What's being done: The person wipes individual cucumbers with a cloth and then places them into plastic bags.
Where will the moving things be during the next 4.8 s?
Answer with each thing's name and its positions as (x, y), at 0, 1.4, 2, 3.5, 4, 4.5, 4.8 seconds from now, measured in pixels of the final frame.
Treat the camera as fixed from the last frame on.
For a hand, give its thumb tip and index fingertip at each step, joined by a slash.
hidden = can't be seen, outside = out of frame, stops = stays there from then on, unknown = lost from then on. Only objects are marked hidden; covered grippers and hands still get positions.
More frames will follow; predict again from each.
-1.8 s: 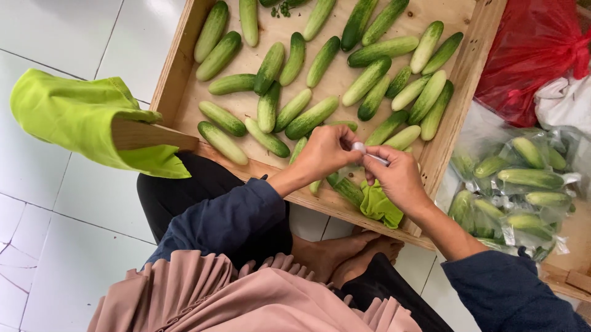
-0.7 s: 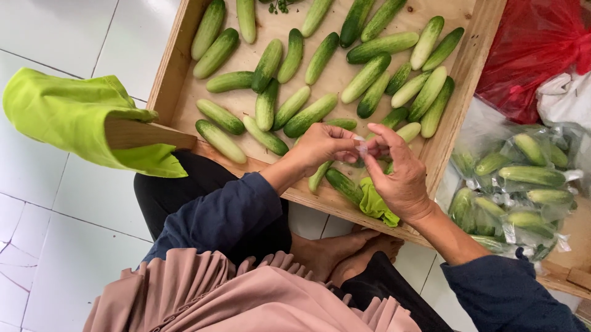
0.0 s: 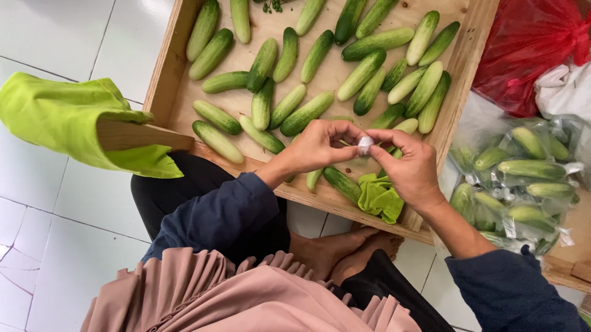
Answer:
lime green wiping cloth: (380, 197) (380, 197) (380, 197) (380, 197) (372, 194) (378, 198) (390, 185)
cucumber in a knotted plastic bag: (361, 155) (367, 176) (455, 186) (494, 228) stops
left hand: (364, 154)/(368, 140) (375, 157)/(377, 153) (453, 210)/(456, 185) (457, 200)/(468, 194) (360, 176)/(365, 169) (369, 208)/(367, 200) (368, 175)/(368, 174)
right hand: (365, 146)/(367, 130) (367, 168)/(373, 148) (493, 177)/(501, 171) (527, 199)/(525, 198) (386, 201)/(381, 182) (385, 211)/(380, 203) (405, 198)/(402, 180)

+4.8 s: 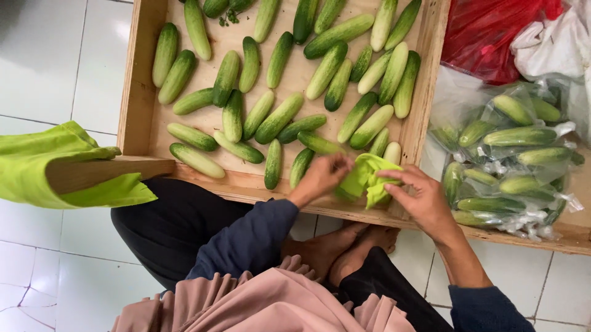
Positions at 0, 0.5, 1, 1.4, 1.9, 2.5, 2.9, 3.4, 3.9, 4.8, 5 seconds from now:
lime green wiping cloth: (371, 178) (366, 188) (367, 191) (366, 192) (365, 192) (356, 163) (309, 157) (328, 134) (353, 127) (352, 152) (330, 163)
left hand: (351, 170)/(351, 169) (354, 94)/(354, 82) (358, 68)/(361, 55) (359, 81)/(362, 57) (355, 119)/(354, 91) (343, 146)/(348, 142) (288, 139)/(292, 127) (228, 122)/(233, 112) (291, 161)/(291, 154) (302, 162)/(297, 155) (269, 144)/(276, 144)
right hand: (387, 189)/(381, 172) (384, 200)/(382, 187) (376, 205)/(375, 198) (378, 203)/(375, 206) (371, 209)/(371, 201) (369, 143)/(364, 143) (309, 149)/(313, 144) (351, 114)/(355, 103) (381, 125)/(385, 114) (377, 140)/(375, 134) (349, 149)/(346, 145)

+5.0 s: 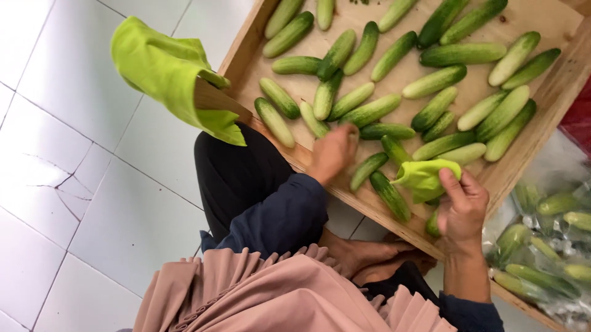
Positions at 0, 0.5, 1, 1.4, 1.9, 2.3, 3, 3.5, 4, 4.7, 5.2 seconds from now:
lime green wiping cloth: (426, 178) (430, 187) (445, 174) (375, 154) (382, 142) (430, 163) (426, 172) (437, 171) (365, 158) (395, 136) (396, 152)
pale green cucumber: (279, 98) (275, 94) (357, 120) (382, 146) (376, 160) (394, 172) (390, 181) (386, 167) (374, 150) (383, 171) (378, 153)
left hand: (353, 134)/(356, 136) (295, 101)/(272, 79) (355, 98)/(378, 109) (379, 140)/(393, 146) (372, 141)/(385, 139) (399, 146)/(410, 145) (403, 155)/(405, 169) (395, 144)/(406, 149) (382, 133)/(401, 145) (388, 134)/(409, 150) (372, 128)/(390, 128)
right hand: (445, 171)/(442, 166) (457, 175)/(455, 174) (468, 167)/(477, 155) (361, 170)/(368, 143) (371, 159)/(381, 134) (445, 139)/(434, 137) (446, 143)/(431, 149) (458, 150)/(441, 164) (345, 188)/(342, 177) (391, 145)/(403, 126) (371, 158)/(389, 146)

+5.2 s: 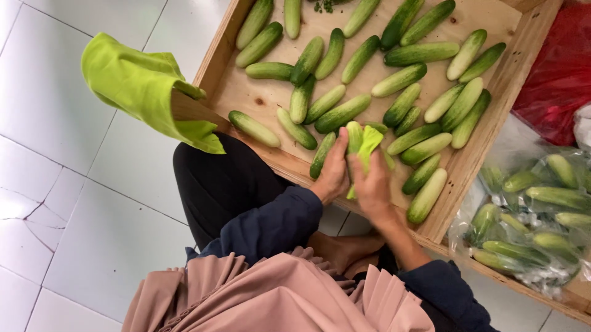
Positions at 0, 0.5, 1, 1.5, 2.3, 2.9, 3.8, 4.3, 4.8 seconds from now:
lime green wiping cloth: (369, 148) (392, 135) (388, 131) (373, 135) (368, 143) (359, 162) (368, 139) (385, 152) (355, 156)
pale green cucumber: (354, 150) (373, 136) (377, 167) (362, 168) (350, 137) (342, 170) (363, 159) (359, 160) (349, 172)
left hand: (346, 127)/(362, 125) (366, 138)/(363, 133) (373, 154)/(383, 162) (366, 145)/(380, 159) (337, 127)/(364, 122) (369, 154)/(381, 146) (363, 157)/(357, 132) (342, 126)/(357, 118) (360, 144)/(372, 144)
right hand: (348, 155)/(363, 142) (377, 151)/(385, 144) (386, 124)/(384, 135) (376, 137)/(388, 121) (348, 160)/(371, 140) (333, 174)/(342, 146) (364, 151)/(358, 150) (388, 152)/(380, 161) (354, 170)/(368, 142)

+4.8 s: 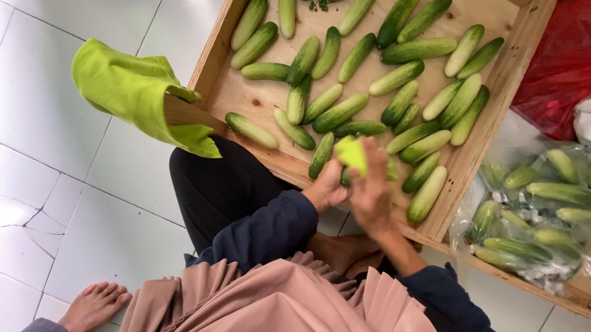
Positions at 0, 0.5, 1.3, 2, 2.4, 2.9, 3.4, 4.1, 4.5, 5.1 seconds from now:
lime green wiping cloth: (353, 154) (369, 127) (404, 154) (385, 145) (374, 141) (361, 159) (386, 141) (345, 146) (347, 145) (408, 153)
pale green cucumber: (348, 171) (358, 164) (376, 170) (368, 177) (361, 150) (345, 134) (356, 142) (346, 161) (360, 155) (380, 162)
left hand: (358, 142)/(370, 142) (358, 132)/(374, 140) (373, 154)/(392, 167) (377, 151)/(387, 159) (366, 136)/(374, 137) (341, 126)/(348, 132) (355, 135)/(351, 134) (357, 136)/(368, 146) (368, 155)/(373, 146) (383, 177)/(386, 151)
right hand: (352, 168)/(366, 140) (364, 137)/(380, 111) (425, 122)/(409, 143) (387, 136)/(391, 142) (367, 138)/(377, 135) (353, 156)/(351, 151) (366, 154)/(389, 144) (342, 158)/(349, 132) (345, 161)/(342, 141) (423, 143)/(401, 151)

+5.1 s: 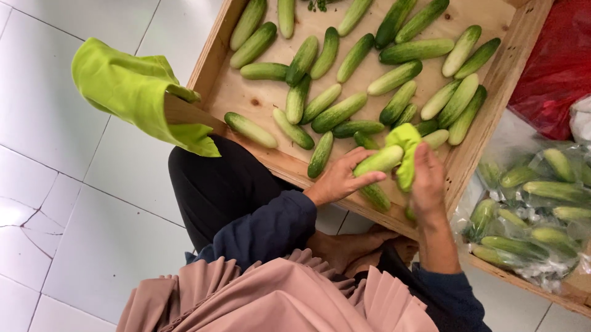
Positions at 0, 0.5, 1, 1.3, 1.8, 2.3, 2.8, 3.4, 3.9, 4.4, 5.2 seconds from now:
lime green wiping cloth: (406, 153) (413, 161) (410, 178) (408, 186) (391, 160) (397, 203) stops
pale green cucumber: (379, 161) (380, 169) (389, 186) (389, 183) (387, 168) (408, 174) (506, 247) (479, 261) (513, 261) (472, 214) (471, 198)
empty clear plastic bag: hidden hidden hidden hidden hidden hidden (476, 232) (455, 235) (484, 230) (436, 161) (414, 169)
left hand: (382, 176)/(384, 151) (384, 183)/(391, 155) (389, 199)/(397, 173) (390, 197)/(399, 170) (391, 149)/(392, 152) (406, 151)/(406, 166) (470, 216)/(484, 212) (443, 245)/(448, 236) (495, 190)/(489, 202) (434, 167)/(447, 168) (414, 187)/(412, 185)
right hand: (421, 143)/(399, 151) (451, 152)/(411, 154) (414, 155)/(409, 155) (407, 175)/(409, 170) (389, 177)/(391, 158) (414, 194)/(427, 176) (489, 251)/(511, 239) (470, 264)/(482, 253) (506, 278)/(514, 243) (451, 215)/(478, 202) (447, 201)/(472, 187)

